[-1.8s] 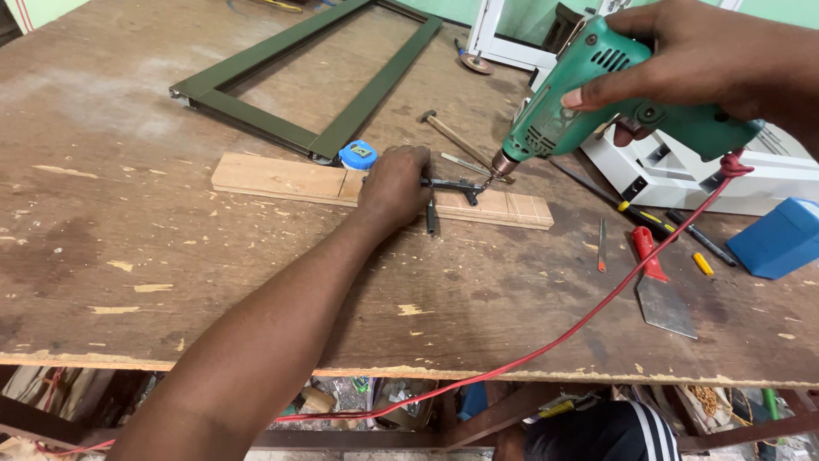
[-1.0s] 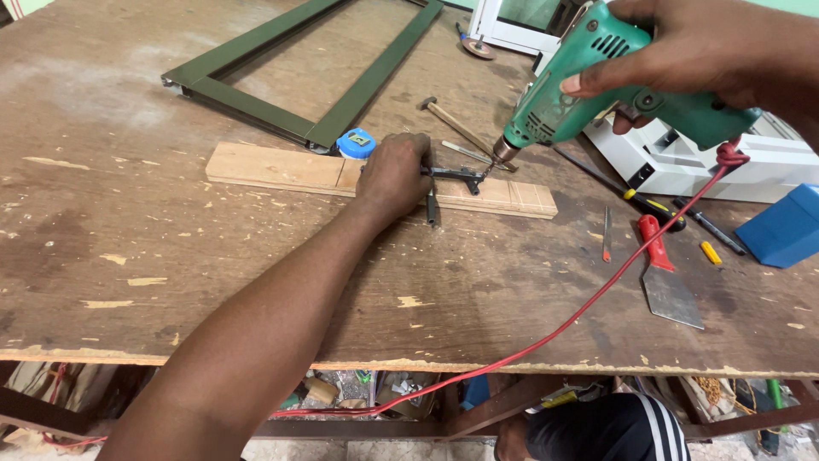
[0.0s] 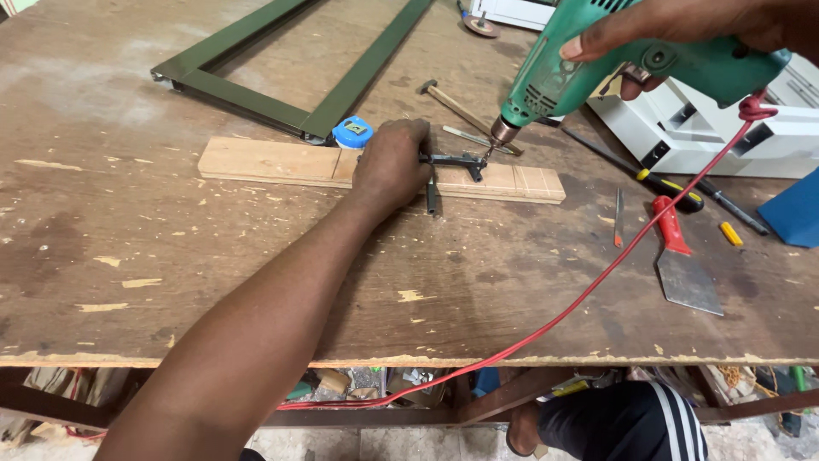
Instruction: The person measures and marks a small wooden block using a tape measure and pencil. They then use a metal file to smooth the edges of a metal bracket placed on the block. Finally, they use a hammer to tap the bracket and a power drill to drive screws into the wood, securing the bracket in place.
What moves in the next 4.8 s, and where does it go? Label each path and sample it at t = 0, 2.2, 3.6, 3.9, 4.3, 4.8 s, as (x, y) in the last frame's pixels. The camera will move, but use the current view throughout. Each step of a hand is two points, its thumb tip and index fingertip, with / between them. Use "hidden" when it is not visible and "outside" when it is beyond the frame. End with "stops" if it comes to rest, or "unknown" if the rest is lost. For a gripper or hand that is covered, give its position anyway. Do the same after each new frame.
green power drill with red cord: (604, 45) (567, 39) (566, 56) (567, 57) (556, 58) (546, 50)
black metal bracket: (440, 160) (428, 158) stops
left hand: (421, 164)/(420, 150) (405, 167)/(406, 150) stops
right hand: (570, 69)/(588, 55) (541, 85)/(555, 38) (530, 86)/(541, 62) (532, 88)/(543, 47) (524, 93)/(524, 40) (509, 92)/(508, 45)

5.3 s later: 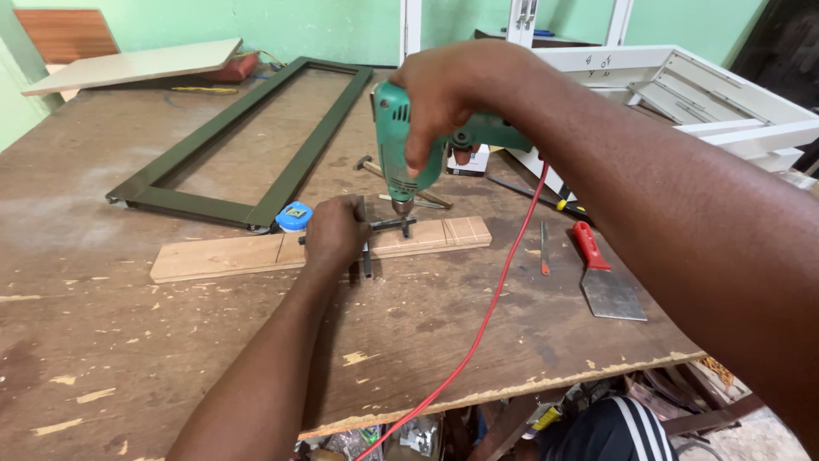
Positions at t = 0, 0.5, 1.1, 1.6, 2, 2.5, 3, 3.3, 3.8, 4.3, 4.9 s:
green power drill with red cord: (438, 132) (432, 123) (415, 126) (414, 129) (445, 138) (502, 129) (495, 134) (489, 142) (494, 138) (492, 135) (475, 125)
right hand: (416, 174)/(406, 127) (413, 161)/(416, 123) (398, 172)/(403, 130) (397, 173)/(411, 147) (425, 177)/(426, 144) (474, 152)/(486, 117) (467, 157)/(479, 122) (462, 167)/(474, 129) (466, 164)/(478, 129) (465, 159)/(477, 121) (453, 154)/(460, 94)

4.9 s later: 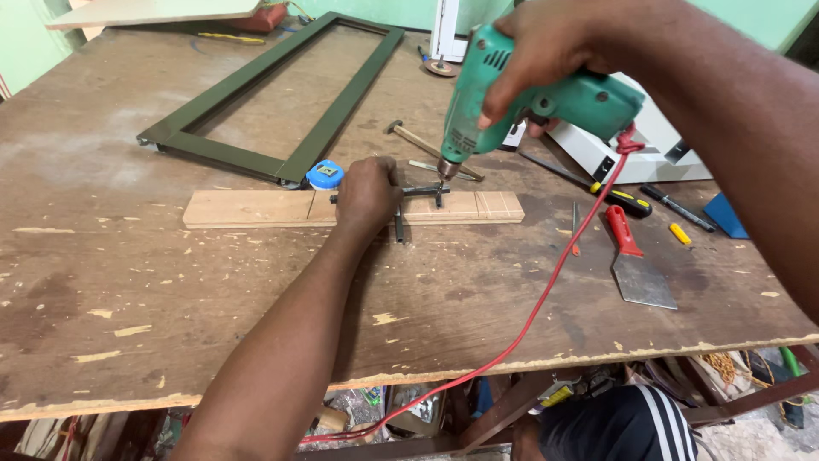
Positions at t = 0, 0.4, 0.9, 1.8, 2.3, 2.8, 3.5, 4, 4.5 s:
green power drill with red cord: (521, 92) (505, 88) (492, 94) (510, 93) (491, 80) (481, 76) (486, 76) (530, 100) (580, 156)
right hand: (496, 121)/(507, 58) (483, 122)/(487, 75) (468, 129)/(473, 88) (478, 122)/(493, 109) (463, 111)/(475, 105) (468, 96)/(457, 102) (461, 108)/(465, 103) (502, 128)/(516, 93) (574, 149)/(575, 149)

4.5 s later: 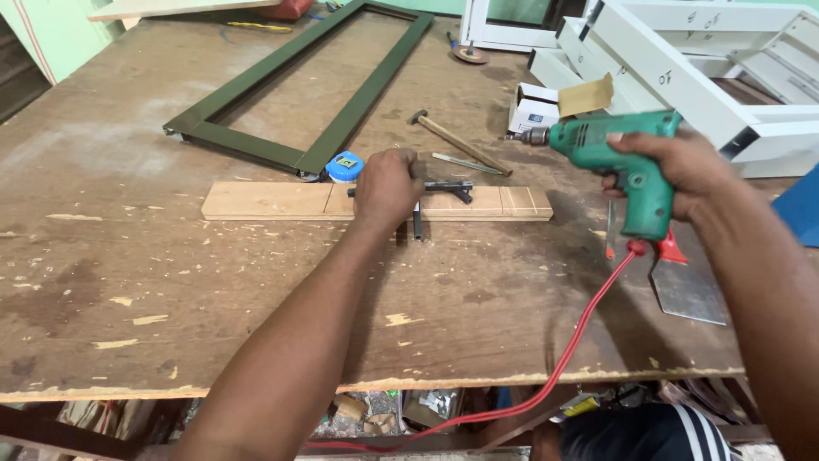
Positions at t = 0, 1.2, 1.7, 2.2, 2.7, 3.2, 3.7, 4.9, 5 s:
green power drill with red cord: (618, 151) (594, 187) stops

